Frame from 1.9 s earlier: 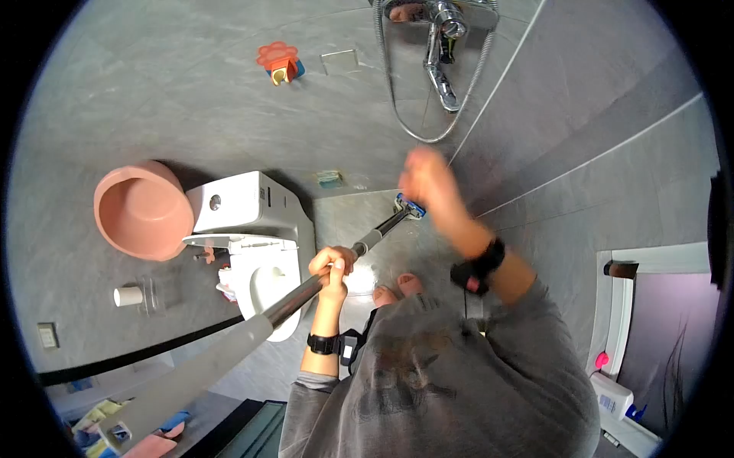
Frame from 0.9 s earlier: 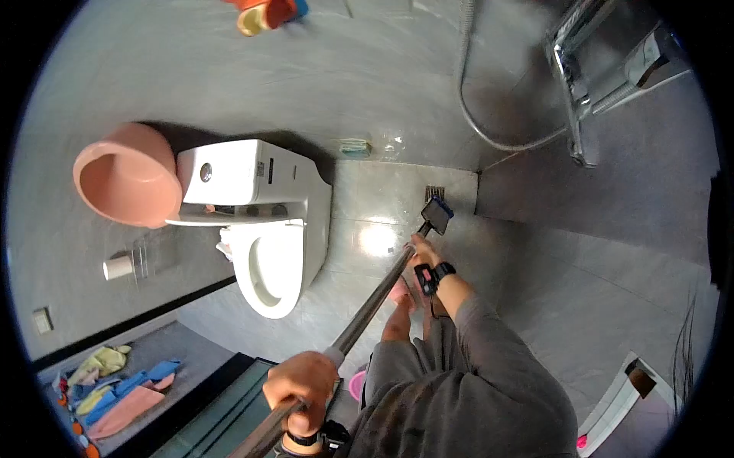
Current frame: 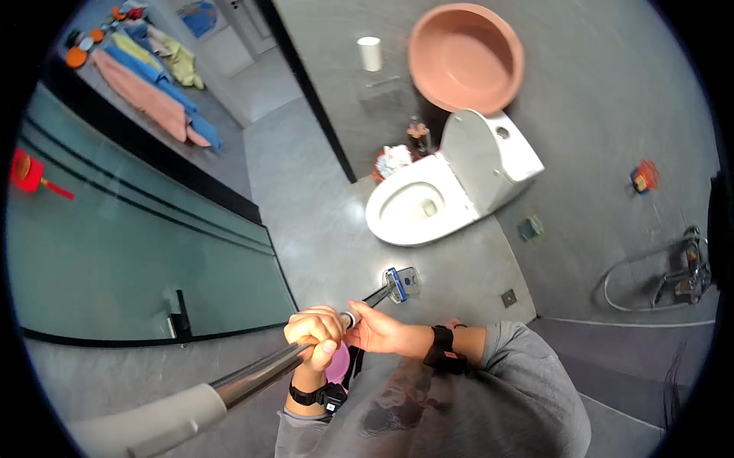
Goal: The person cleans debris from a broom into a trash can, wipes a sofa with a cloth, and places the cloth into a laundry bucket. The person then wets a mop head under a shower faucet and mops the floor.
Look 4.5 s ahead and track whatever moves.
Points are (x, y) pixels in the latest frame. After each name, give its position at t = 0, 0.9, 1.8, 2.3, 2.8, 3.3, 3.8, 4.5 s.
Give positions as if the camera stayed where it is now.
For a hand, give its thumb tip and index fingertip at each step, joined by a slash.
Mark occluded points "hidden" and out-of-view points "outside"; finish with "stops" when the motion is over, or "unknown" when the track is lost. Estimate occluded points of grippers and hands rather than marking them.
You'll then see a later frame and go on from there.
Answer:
flat mop with long metal handle: (350, 318) (200, 175) (219, 52) (229, 30) (228, 15) (212, 18) (188, 25) (146, 56)
left hand: (335, 341)/(323, 345) (158, 143)/(161, 152) (207, 26)/(205, 30) (221, 9)/(220, 14) outside/(222, 3) outside/(205, 1) (180, 6)/(181, 8) (139, 43)/(141, 44)
right hand: (351, 302)/(341, 318) (238, 181)/(237, 184) (236, 67)/(236, 68) (239, 45)/(238, 46) (236, 28)/(236, 28) (222, 33)/(222, 33) (198, 40)/(198, 41) (152, 70)/(153, 71)

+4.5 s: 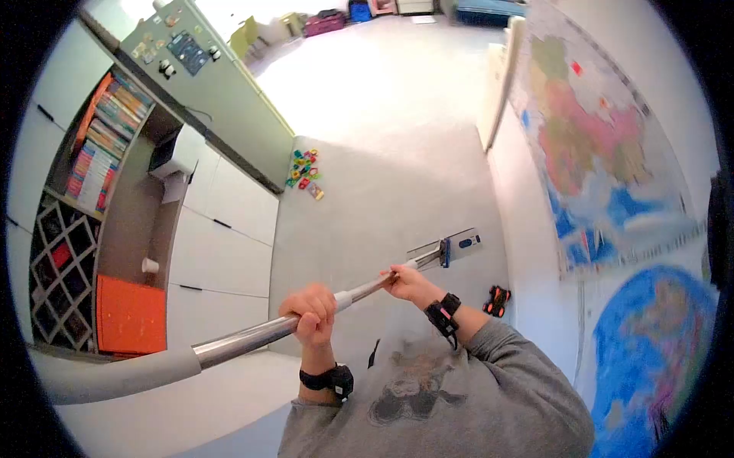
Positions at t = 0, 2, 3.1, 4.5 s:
flat mop with long metal handle: (344, 299) (300, 42) (240, 44) (189, 75)
left hand: (310, 314)/(312, 321) (273, 6)/(272, 10) (255, 43)/(252, 44) (190, 78)/(190, 79)
right hand: (391, 266)/(386, 268) (332, 61)/(331, 62) (250, 33)/(250, 38) (195, 71)/(197, 73)

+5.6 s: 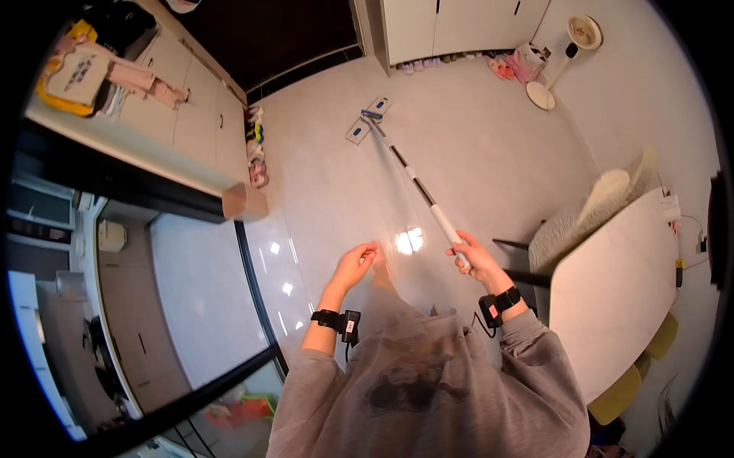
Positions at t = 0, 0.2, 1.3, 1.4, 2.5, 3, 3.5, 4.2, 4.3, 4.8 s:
flat mop with long metal handle: (416, 183) (385, 135) (349, 11) (345, 7) (298, 11) (274, 7) outside outside stops
left hand: (373, 256)/(374, 250) (343, 191)/(345, 188) (346, 43)/(349, 39) (348, 41)/(351, 36) (299, 38)/(300, 35) (283, 36)/(279, 36) (325, 18)/(324, 18) stops
right hand: (455, 245)/(455, 233) (417, 188)/(421, 183) (376, 20)/(377, 15) (372, 12)/(374, 8) outside outside outside outside stops

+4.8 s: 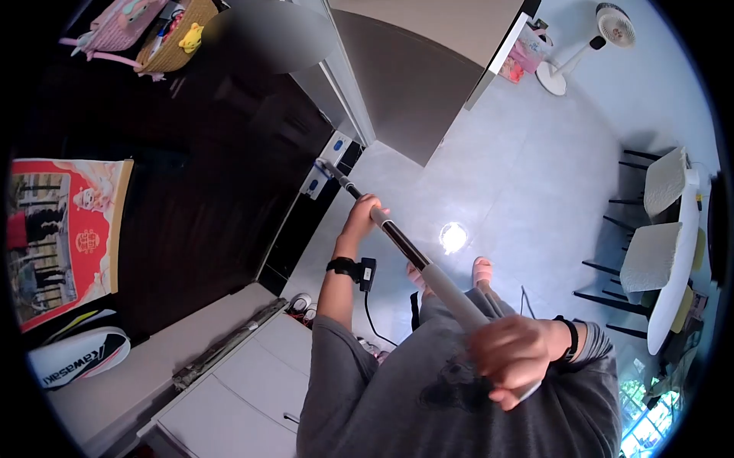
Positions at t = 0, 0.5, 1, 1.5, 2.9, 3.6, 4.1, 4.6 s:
flat mop with long metal handle: (392, 231) (429, 228) (530, 306) (504, 301) (502, 363) (527, 413) (580, 437) (535, 438)
left hand: (387, 210)/(376, 210) (415, 215)/(402, 214) (505, 280)/(496, 279) (464, 259)/(456, 258) (479, 346)/(484, 336) (495, 377)/(497, 374) (570, 414)/(573, 412) (526, 423)/(525, 421)
right hand: (498, 383)/(509, 368) (568, 362)/(568, 342) (621, 454)/(624, 440) (575, 416)/(578, 401) (564, 415)/(559, 414) outside outside outside

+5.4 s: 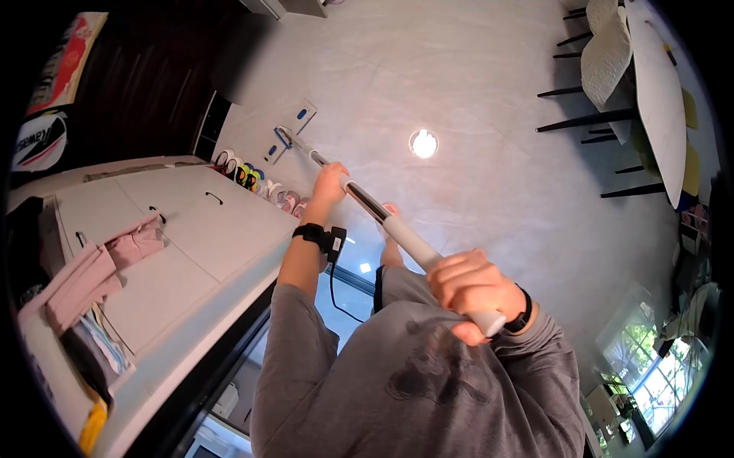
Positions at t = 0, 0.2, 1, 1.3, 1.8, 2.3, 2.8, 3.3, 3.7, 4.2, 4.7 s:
flat mop with long metal handle: (361, 197) (454, 251) (616, 329) (578, 291) (617, 296) (653, 312) (615, 310) (560, 332) (596, 339) (648, 312) (645, 310)
left hand: (347, 181)/(346, 173) (412, 219)/(411, 213) (585, 300)/(588, 293) (530, 252)/(527, 245) (574, 262)/(572, 255) (633, 291)/(634, 285) (596, 300)/(594, 295) (527, 305)/(524, 303) (560, 311)/(559, 311) (619, 282)/(618, 281) (617, 282)/(616, 282)
right hand: (461, 327)/(473, 310) (570, 379)/(573, 356) (634, 438)/(640, 427) (619, 390)/(623, 386) (649, 377)/(651, 371) (670, 380)/(667, 375) (668, 354)/(662, 358) (648, 349)/(645, 347) (666, 359)/(665, 351) unknown

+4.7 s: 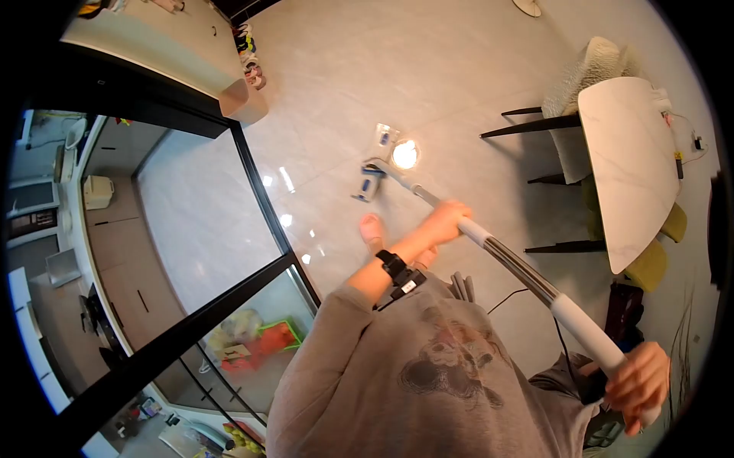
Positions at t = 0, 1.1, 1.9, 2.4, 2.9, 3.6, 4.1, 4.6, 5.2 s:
flat mop with long metal handle: (491, 245) (553, 300) (539, 273) (555, 345) (550, 284) (460, 331) (504, 358) (515, 364) (429, 363)
left hand: (465, 228)/(462, 223) (509, 273)/(509, 267) (501, 244)/(503, 239) (523, 325)/(522, 320) (523, 262)/(523, 257) (434, 300)/(433, 298) (472, 315)/(471, 314) (491, 318)/(489, 318) (402, 317)/(394, 320)
right hand: (617, 429)/(625, 406) (622, 429)/(623, 412) (613, 394)/(610, 385) (617, 457)/(616, 447) (641, 399)/(639, 392) (603, 369)/(603, 367) (597, 438)/(609, 418) outside/(608, 448) (521, 445)/(526, 432)

